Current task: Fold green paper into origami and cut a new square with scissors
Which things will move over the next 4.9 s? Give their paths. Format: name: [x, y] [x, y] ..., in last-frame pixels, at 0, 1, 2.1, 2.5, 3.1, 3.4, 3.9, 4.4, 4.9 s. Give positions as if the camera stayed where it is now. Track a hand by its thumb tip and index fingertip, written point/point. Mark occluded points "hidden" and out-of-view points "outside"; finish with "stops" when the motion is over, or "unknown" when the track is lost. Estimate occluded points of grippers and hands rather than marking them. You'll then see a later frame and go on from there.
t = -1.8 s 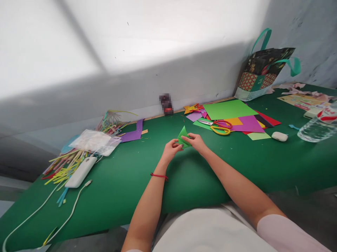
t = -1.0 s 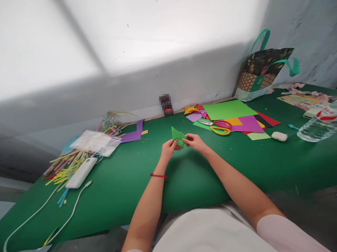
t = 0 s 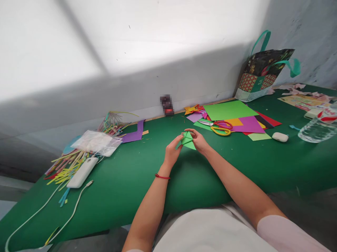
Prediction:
folded green paper origami: [188, 141] [176, 136] [175, 138] [178, 149] [178, 142] [178, 142] [179, 143] [177, 141] [177, 141]
left hand: [182, 145]/[185, 136] [175, 137]/[178, 145] [177, 137]/[179, 141] [177, 141]/[177, 143] [176, 138]/[177, 142] [176, 139]/[177, 142] [178, 140]/[179, 144] [175, 137]/[176, 141] [176, 138]/[177, 142]
right hand: [185, 139]/[185, 131] [181, 138]/[179, 132] [180, 142]/[178, 134] [183, 150]/[176, 139] [182, 139]/[185, 141] [181, 141]/[186, 142] [179, 143]/[186, 143] [181, 138]/[180, 140] [179, 141]/[180, 142]

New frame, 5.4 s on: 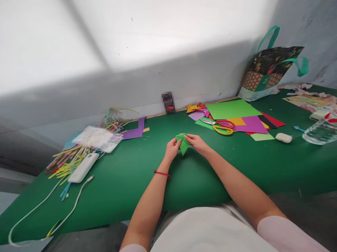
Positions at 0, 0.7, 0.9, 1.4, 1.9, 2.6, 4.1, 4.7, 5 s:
folded green paper origami: [183, 143] [185, 145] [184, 144] [185, 144] [185, 146] [187, 151] [182, 144] [183, 146] [184, 147]
left hand: [184, 138]/[183, 140] [186, 142]/[187, 145] [186, 141]/[187, 144] [186, 140]/[186, 145] [180, 137]/[182, 141] [185, 141]/[188, 141] [178, 135]/[178, 143] [180, 138]/[178, 146] [181, 138]/[178, 146]
right hand: [184, 136]/[180, 137] [185, 139]/[181, 141] [184, 138]/[181, 139] [183, 134]/[180, 139] [184, 136]/[179, 138] [185, 143]/[180, 143] [181, 140]/[180, 144] [183, 144]/[185, 148] [182, 145]/[186, 148]

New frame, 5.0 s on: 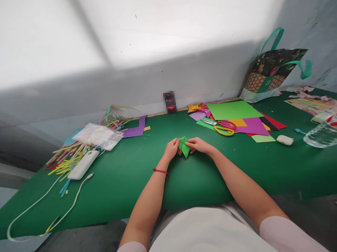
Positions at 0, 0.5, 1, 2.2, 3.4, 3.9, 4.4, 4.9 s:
folded green paper origami: [184, 146] [186, 145] [187, 145] [188, 148] [183, 133] [177, 136] [180, 140] [185, 139]
left hand: [182, 138]/[178, 145] [183, 137]/[180, 144] [184, 140]/[182, 146] [182, 143]/[182, 147] [174, 133]/[173, 132] [173, 135]/[174, 134] [178, 138]/[179, 136] [178, 137]/[181, 132]
right hand: [182, 144]/[186, 148] [184, 138]/[182, 143] [184, 138]/[187, 142] [182, 141]/[187, 146] [186, 134]/[189, 135] [183, 141]/[179, 133] [185, 144]/[179, 130] [184, 136]/[189, 138]

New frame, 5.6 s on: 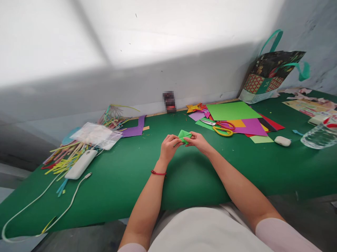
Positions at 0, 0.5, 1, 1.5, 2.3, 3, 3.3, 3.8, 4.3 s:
left hand: [183, 142]/[182, 143] [180, 138]/[180, 140] [182, 138]/[178, 139] [185, 144]/[183, 138] [181, 136]/[180, 134] [185, 138]/[182, 136] [185, 139]/[182, 137] [190, 143]/[184, 137] [187, 141]/[183, 136]
right hand: [183, 138]/[186, 138] [182, 138]/[185, 138] [184, 134]/[185, 139] [184, 134]/[185, 130] [183, 139]/[186, 140] [185, 135]/[187, 137] [184, 135]/[188, 133] stops

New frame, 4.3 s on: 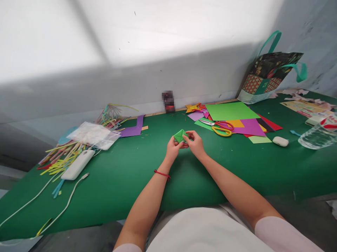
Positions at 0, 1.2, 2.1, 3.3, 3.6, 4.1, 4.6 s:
left hand: [186, 141]/[182, 136] [184, 140]/[183, 146] [181, 137]/[185, 149] [181, 137]/[180, 145] [183, 137]/[182, 146] [186, 140]/[183, 148] [187, 141]/[184, 149]
right hand: [183, 135]/[185, 134] [182, 135]/[185, 145] [184, 133]/[189, 146] [183, 135]/[185, 146] [183, 135]/[186, 146] [182, 135]/[186, 141] [184, 134]/[187, 141]

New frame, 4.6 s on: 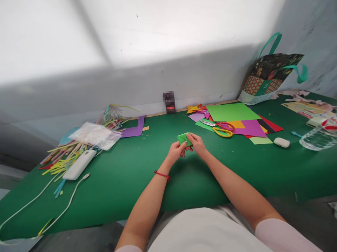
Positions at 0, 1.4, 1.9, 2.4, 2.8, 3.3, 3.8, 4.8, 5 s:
folded green paper origami: [184, 139] [183, 137] [180, 138] stops
left hand: [188, 141]/[185, 149] [183, 137]/[183, 140] [180, 136]/[180, 139] [177, 135]/[175, 140] [177, 135]/[175, 140] [181, 136]/[178, 140] [185, 142]/[180, 139] stops
right hand: [185, 134]/[188, 141] [186, 133]/[188, 133] [184, 136]/[187, 138] [181, 140]/[185, 142] [180, 142]/[186, 143] [182, 138]/[187, 141] [181, 138]/[188, 141] [181, 141]/[186, 142] [181, 141]/[186, 142]

